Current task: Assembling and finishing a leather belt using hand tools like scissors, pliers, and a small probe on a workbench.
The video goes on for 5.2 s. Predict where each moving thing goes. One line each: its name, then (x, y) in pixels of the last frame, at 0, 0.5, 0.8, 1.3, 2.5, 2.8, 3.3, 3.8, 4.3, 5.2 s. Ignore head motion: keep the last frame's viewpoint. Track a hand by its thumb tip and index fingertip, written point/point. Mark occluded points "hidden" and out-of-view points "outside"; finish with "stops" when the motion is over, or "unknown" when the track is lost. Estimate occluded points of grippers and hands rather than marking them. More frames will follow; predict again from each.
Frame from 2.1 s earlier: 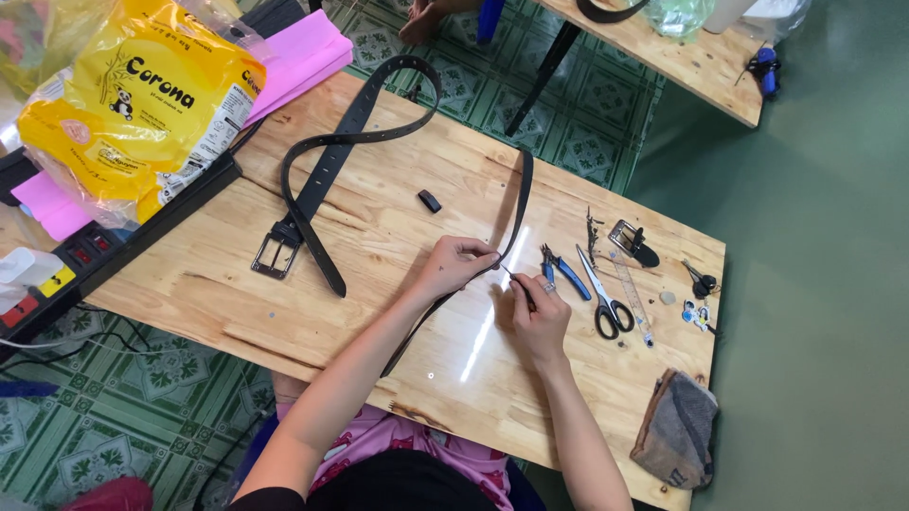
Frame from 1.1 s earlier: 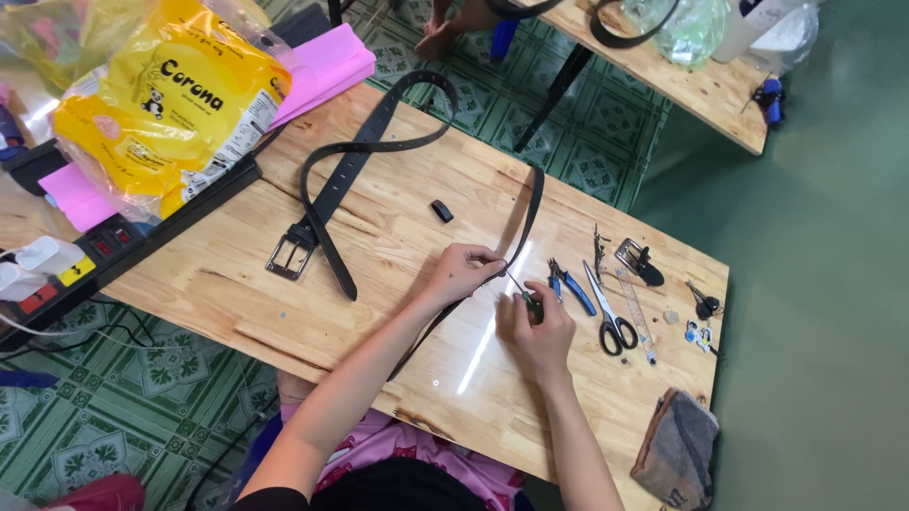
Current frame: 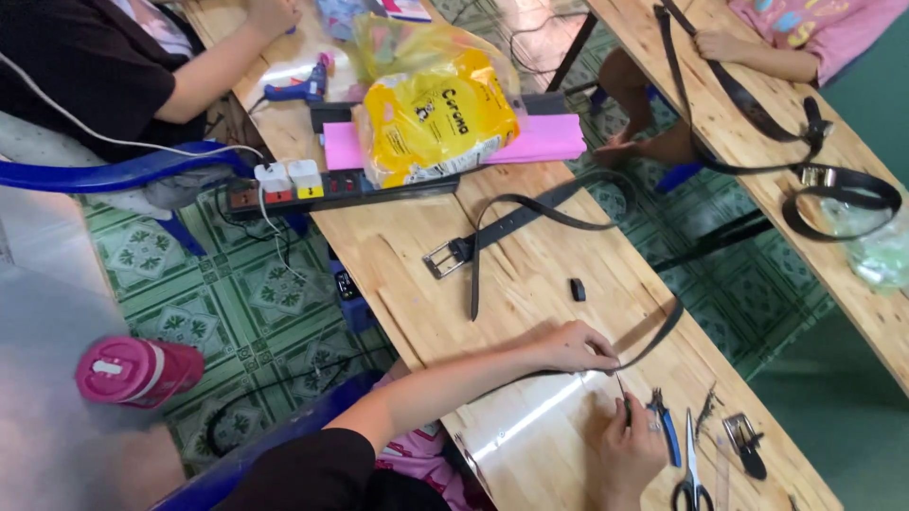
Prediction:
black leather strap without buckle: (628, 363) (629, 363) (626, 364) (621, 368) (632, 370) (626, 371) (626, 359) (635, 389) (639, 384) (630, 360)
green-handled probe tool: (626, 406) (630, 408) (625, 405) (633, 403) (625, 402) (626, 394) (627, 398) (633, 413) (637, 415) (653, 417)
left hand: (618, 365)/(618, 361) (616, 364)/(615, 362) (615, 365)/(617, 359) (615, 365)/(618, 361) (623, 372)/(626, 366) (619, 367)/(622, 361) (621, 351)/(621, 349) (629, 406)/(627, 390) (630, 396)/(635, 386) (624, 372)/(619, 359)
right hand: (623, 401)/(628, 393) (622, 402)/(631, 397) (624, 400)/(623, 395) (627, 399)/(628, 400) (633, 405)/(611, 401) (631, 404)/(620, 397) (618, 400)/(632, 401) (632, 406)/(631, 400) (624, 401)/(631, 405) (652, 419)/(654, 400)

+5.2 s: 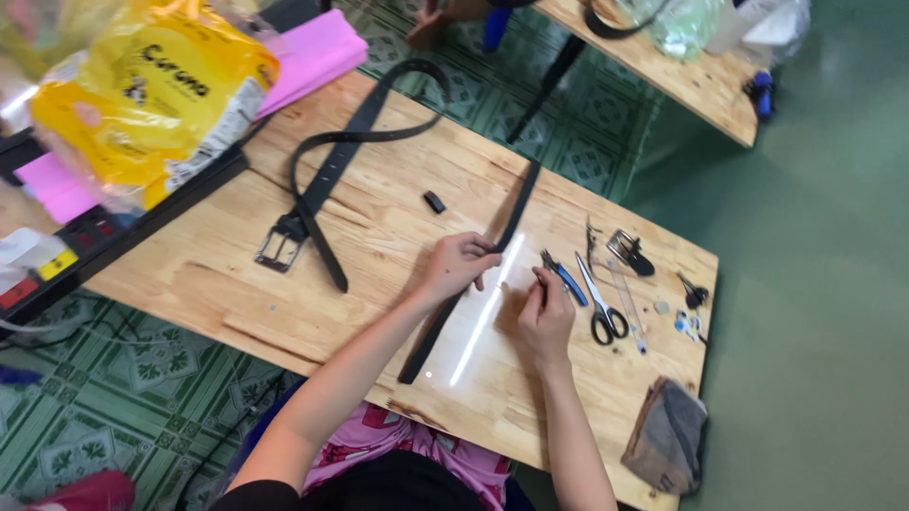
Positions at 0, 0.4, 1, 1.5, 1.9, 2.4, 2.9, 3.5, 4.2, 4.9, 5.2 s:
black leather strap without buckle: (501, 246) (502, 251) (505, 257) (505, 259) (506, 262) (504, 259) (498, 256) (501, 257) (506, 258) (513, 257) (514, 259)
green-handled probe tool: (541, 284) (525, 286) stops
left hand: (499, 260)/(493, 249) (503, 270)/(496, 252) (500, 273)/(498, 263) (501, 278)/(503, 248) (499, 276)/(505, 262) (497, 273)/(503, 260) (493, 269)/(500, 255) (499, 268)/(502, 254) (503, 270)/(511, 255) stops
right hand: (542, 286)/(535, 270) (524, 284)/(518, 280) (522, 279)/(518, 276) (521, 281)/(517, 277) (523, 289)/(516, 281) (505, 288)/(521, 279) (519, 287)/(528, 286) (515, 286)/(524, 286) (521, 284)/(528, 281) (516, 289)/(518, 285) (520, 286)/(511, 285)

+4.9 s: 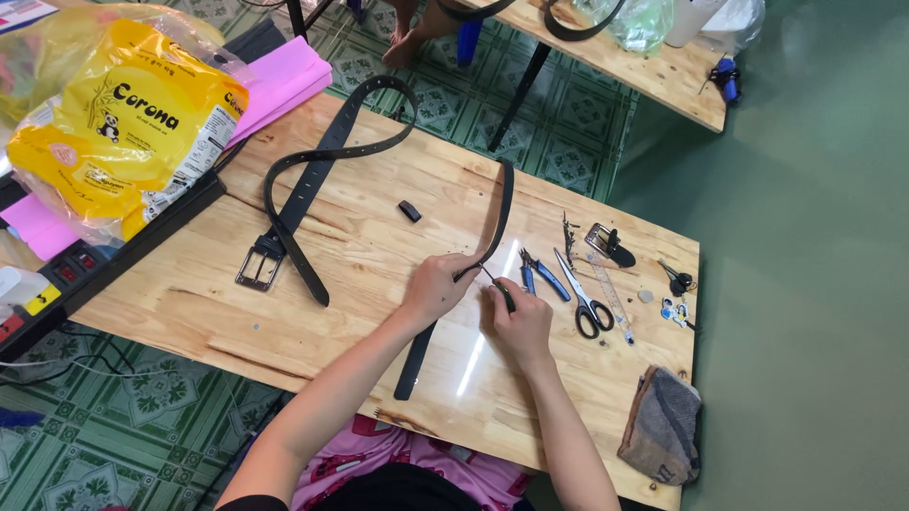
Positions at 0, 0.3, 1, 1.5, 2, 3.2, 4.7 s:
black leather strap without buckle: (484, 257) (485, 259) (487, 260) (482, 256) (485, 256) (482, 258) (462, 240)
left hand: (476, 273)/(486, 258) (479, 272)/(486, 257) (478, 273)/(487, 259) (477, 269)/(483, 253) (475, 270)/(484, 256) (469, 273)/(477, 254) (465, 253)/(462, 236)

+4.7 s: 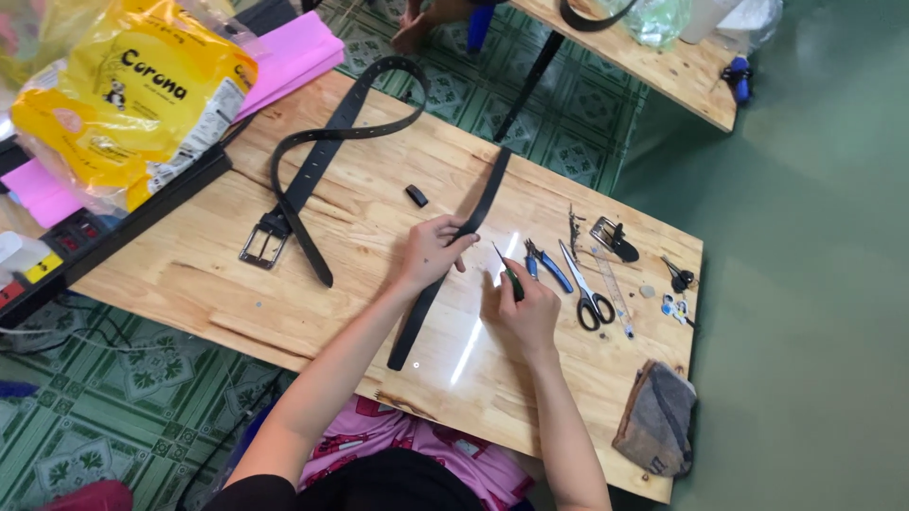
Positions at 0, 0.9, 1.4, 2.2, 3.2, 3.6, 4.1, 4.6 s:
black leather strap without buckle: (470, 227) (454, 227) (466, 223) (485, 237) (486, 239) (488, 238) (483, 242) (481, 240)
left hand: (473, 240)/(470, 223) (460, 235)/(454, 220) (461, 222)/(464, 222) (479, 241)/(481, 237) (476, 245)/(477, 240) stops

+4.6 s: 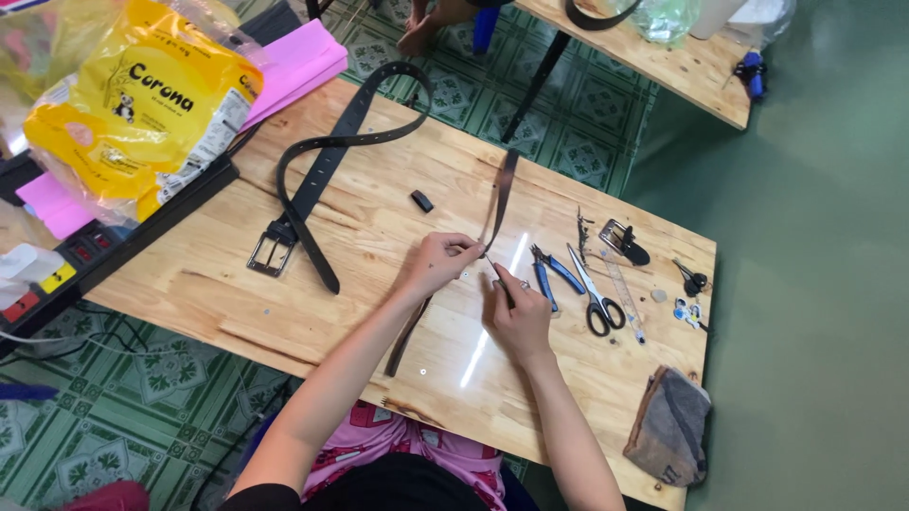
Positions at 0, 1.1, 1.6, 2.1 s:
right hand: (498, 285)/(495, 268) (505, 283)/(498, 280) (507, 280)/(504, 285) (510, 279)/(505, 282)

